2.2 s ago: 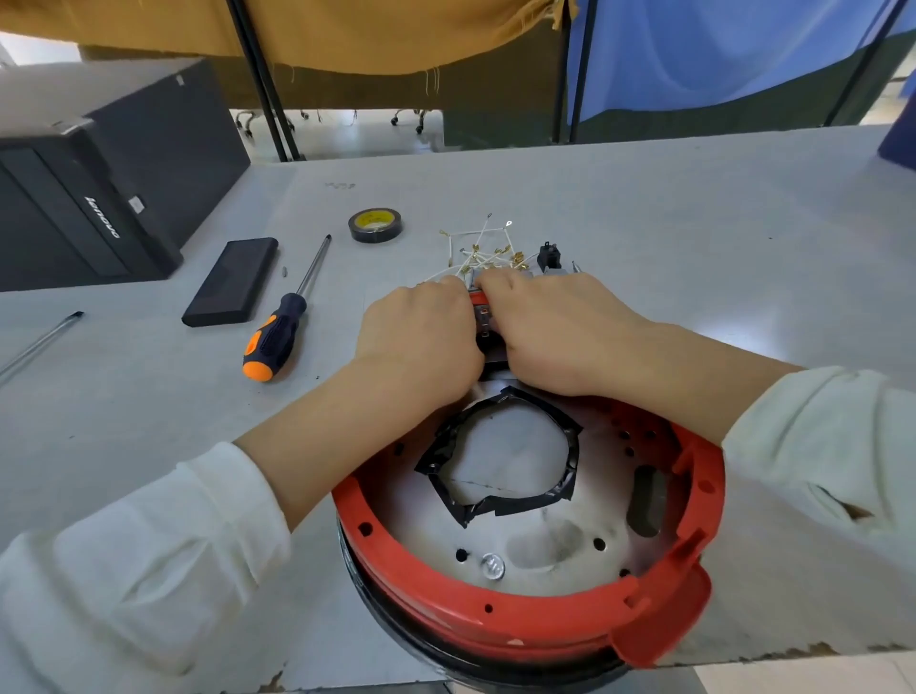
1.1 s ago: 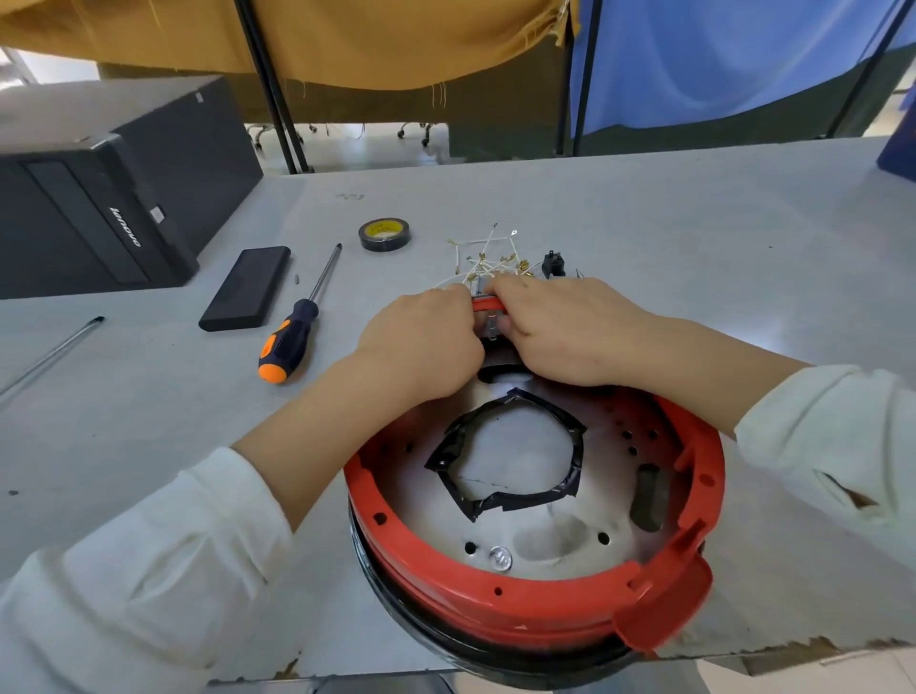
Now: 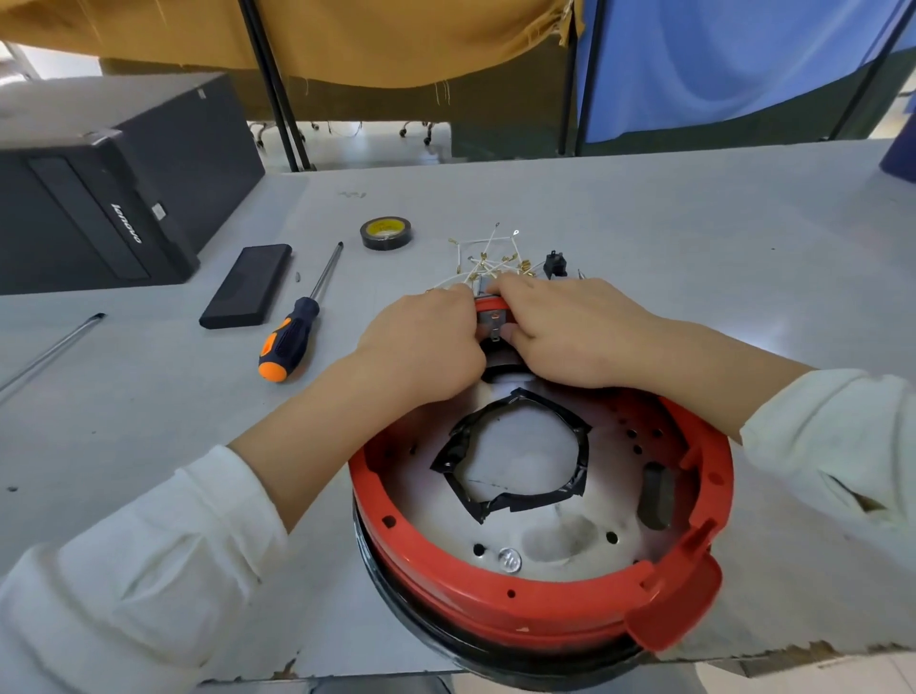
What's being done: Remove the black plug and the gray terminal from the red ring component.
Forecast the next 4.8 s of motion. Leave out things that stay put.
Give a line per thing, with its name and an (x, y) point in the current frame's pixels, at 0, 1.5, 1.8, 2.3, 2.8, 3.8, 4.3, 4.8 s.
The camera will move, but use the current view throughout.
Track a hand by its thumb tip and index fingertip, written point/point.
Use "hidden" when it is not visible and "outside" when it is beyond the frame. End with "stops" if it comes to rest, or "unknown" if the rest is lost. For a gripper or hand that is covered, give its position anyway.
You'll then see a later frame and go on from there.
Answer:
left hand: (470, 325)/(455, 319) (465, 334)/(458, 316) (456, 331)/(454, 317) (462, 325)/(458, 310) (466, 320)/(453, 314) (447, 320)/(452, 313) (457, 324)/(455, 310) (454, 319)/(456, 307)

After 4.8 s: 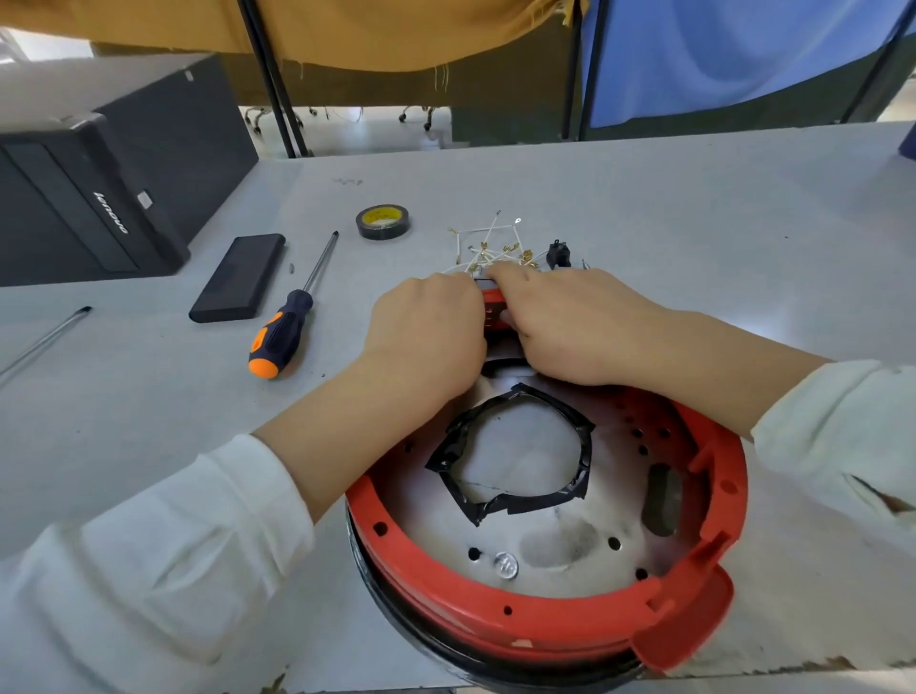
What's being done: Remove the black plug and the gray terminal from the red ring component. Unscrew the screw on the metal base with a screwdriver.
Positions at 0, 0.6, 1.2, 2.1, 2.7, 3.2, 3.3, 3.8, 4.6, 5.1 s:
round metal base with red ring: (544, 489) (539, 487) (541, 471) (537, 462) (540, 465) (504, 435) (483, 408) (554, 391) (504, 339) (500, 246)
gray terminal block: (487, 282) (489, 283) (539, 230) (576, 281) hidden hidden hidden hidden hidden hidden
left hand: (453, 314)/(455, 301) (445, 311)/(457, 295) (451, 306)/(460, 312) (480, 308)/(466, 314) (474, 308)/(466, 310) (400, 306)/(428, 274) (366, 296)/(390, 254) (424, 321)/(428, 281) (366, 268)/(392, 276) (250, 163)/(356, 253)
right hand: (516, 312)/(496, 281) (483, 278)/(473, 277) (531, 231)/(528, 212) (572, 292)/(541, 258) (546, 281)/(546, 262) (551, 302)/(551, 269) (560, 311)/(565, 274) (663, 255)/(615, 228) (634, 236)/(617, 226) (649, 250)/(608, 32)

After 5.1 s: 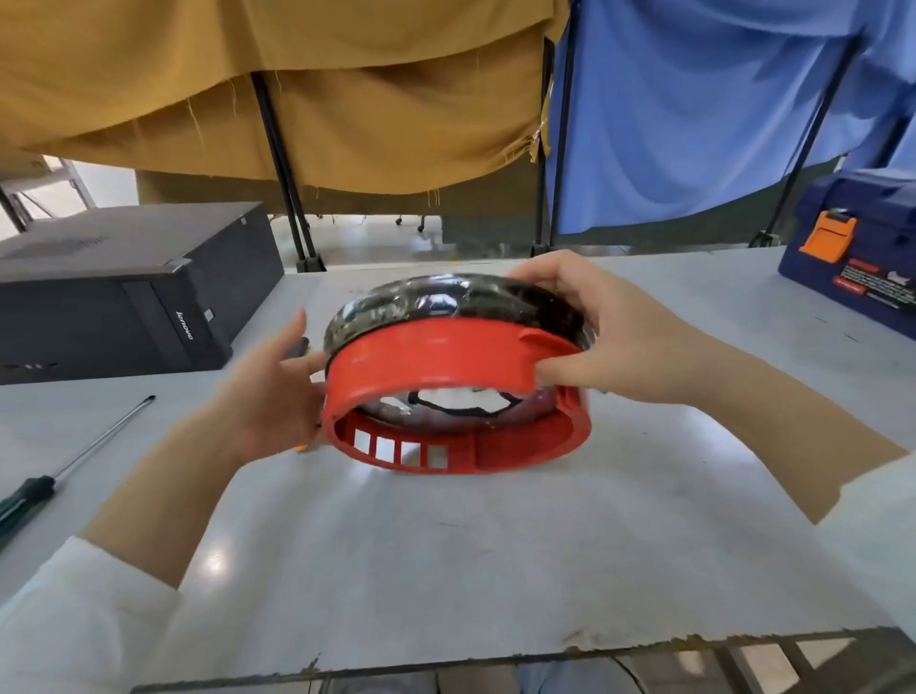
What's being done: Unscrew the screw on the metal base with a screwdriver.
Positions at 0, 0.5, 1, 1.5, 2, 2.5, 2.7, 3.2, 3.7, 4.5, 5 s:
round metal base with red ring: (457, 372) (480, 452) (498, 486) (506, 485) (498, 483) (491, 478) (490, 479) (483, 465) (483, 465) (487, 470) (487, 471)
orange and navy screwdriver: (301, 352) (301, 352) (301, 352) (301, 352) (301, 352) (338, 365) (337, 363) (363, 301) (460, 154) (499, 102) (492, 138)
left hand: (316, 313)/(374, 362) (351, 441)/(382, 373) (381, 450)/(396, 383) (392, 442)/(425, 398) (387, 432)/(418, 391) (334, 390)/(343, 374) (325, 403)/(334, 379) (382, 319)/(371, 280) (450, 258)/(457, 219) (445, 373)/(455, 362) (445, 372)/(454, 367)
right hand: (529, 373)/(501, 282) (608, 446)/(563, 398) (564, 406)/(554, 399) (581, 394)/(561, 390) (539, 368)/(524, 353) (542, 371)/(505, 353) (539, 366)/(506, 352) (463, 369)/(446, 313) (463, 316)/(451, 289) (472, 247)/(482, 223) (474, 248)/(485, 222)

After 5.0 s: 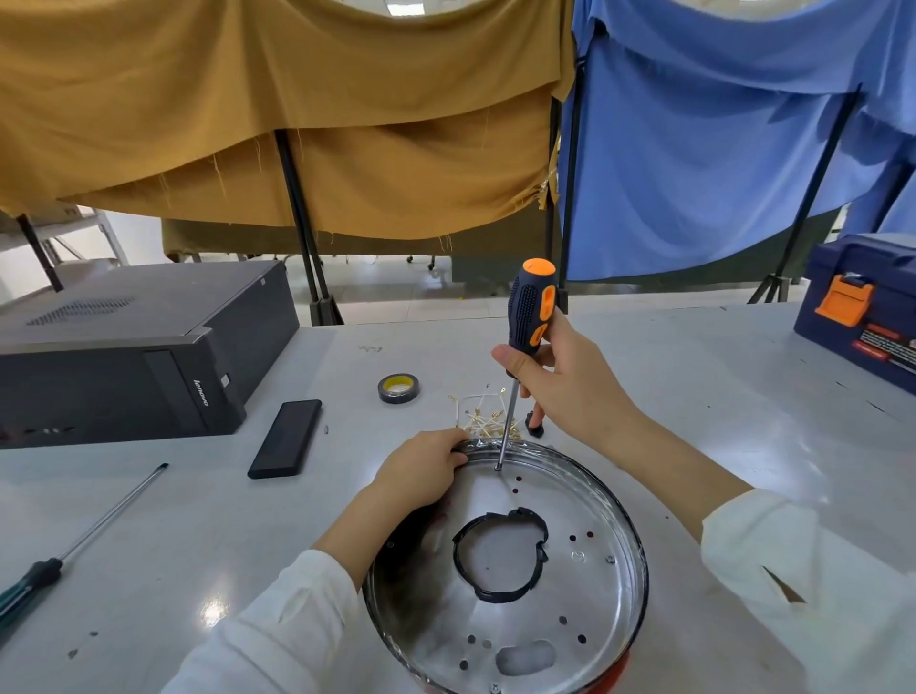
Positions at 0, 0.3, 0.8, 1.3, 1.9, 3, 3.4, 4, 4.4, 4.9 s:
orange and navy screwdriver: (527, 329) (527, 329) (529, 330) (519, 337) (541, 327) (521, 325) (515, 323) (516, 322) (509, 320) (505, 316)
left hand: (459, 448)/(468, 440) (459, 448)/(468, 443) (458, 449)/(467, 445) (460, 448)/(468, 443) (457, 447)/(465, 440) (457, 447)/(465, 439) (457, 447)/(466, 442) (477, 448)/(480, 419) (507, 425)/(523, 426) (503, 428)/(520, 426)
right hand: (493, 344)/(504, 318) (496, 343)/(505, 320) (495, 343)/(509, 322) (478, 351)/(498, 331) (506, 332)/(531, 319) (485, 333)/(507, 315) (480, 331)/(504, 310) (490, 336)/(502, 321) (482, 348)/(503, 339) (506, 340)/(484, 337)

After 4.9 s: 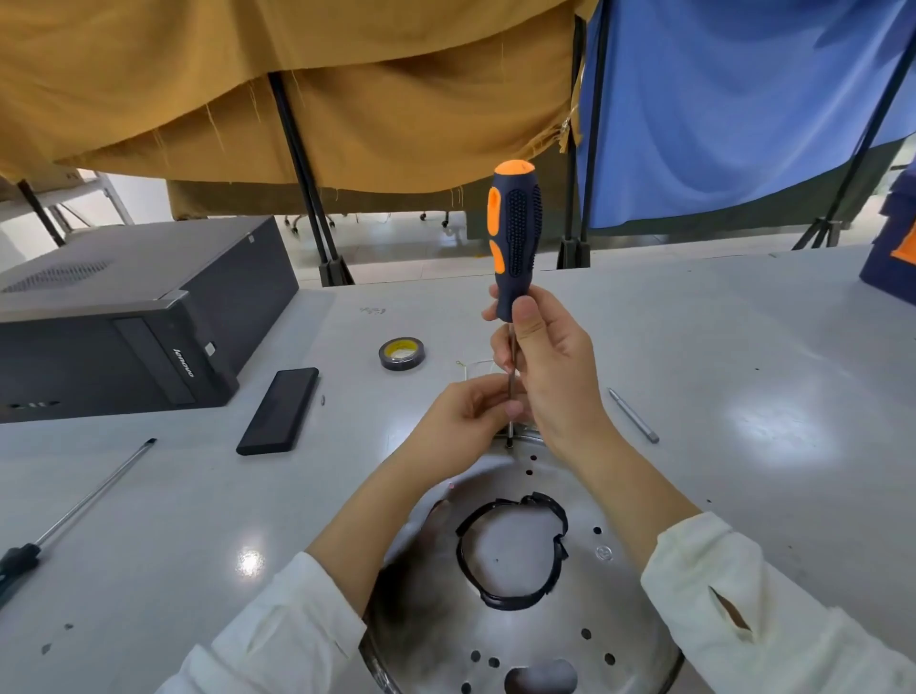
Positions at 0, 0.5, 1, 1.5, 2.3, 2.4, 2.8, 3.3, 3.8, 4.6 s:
left hand: (514, 401)/(535, 398) (506, 403)/(520, 403) (509, 403)/(513, 402) (513, 401)/(517, 391) (506, 402)/(512, 394) (505, 402)/(513, 395) (509, 403)/(518, 402) stops

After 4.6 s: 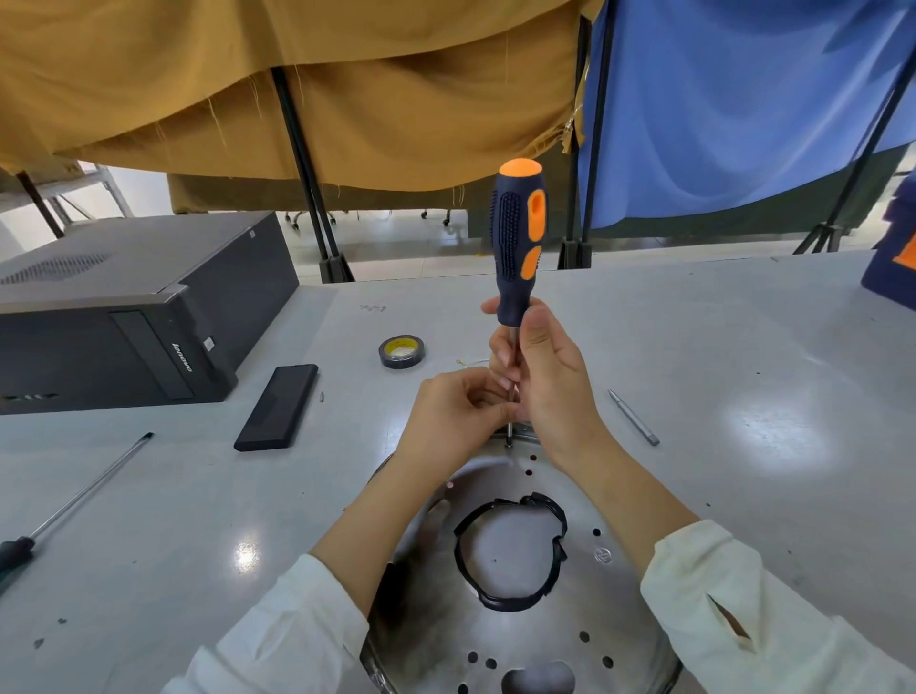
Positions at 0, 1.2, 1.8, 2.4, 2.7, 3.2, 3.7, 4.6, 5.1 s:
orange and navy screwdriver: (517, 266) (531, 263) (501, 268) (500, 275) (521, 264) (545, 278) (539, 272) (547, 272) (550, 280)
left hand: (522, 408)/(516, 402) (521, 416)/(524, 411) (524, 418)/(503, 421) (527, 425)/(505, 423) (517, 429)/(508, 428) (528, 433)/(505, 435) (510, 435)/(509, 438) (506, 435)/(492, 443) (507, 436)/(492, 443)
right hand: (528, 302)/(485, 308) (500, 307)/(517, 291) (511, 296)/(477, 299) (508, 294)/(475, 302) (500, 299)/(506, 293) (488, 308)/(514, 325) (478, 298)/(531, 281) (497, 293)/(547, 330) (501, 303)/(549, 336)

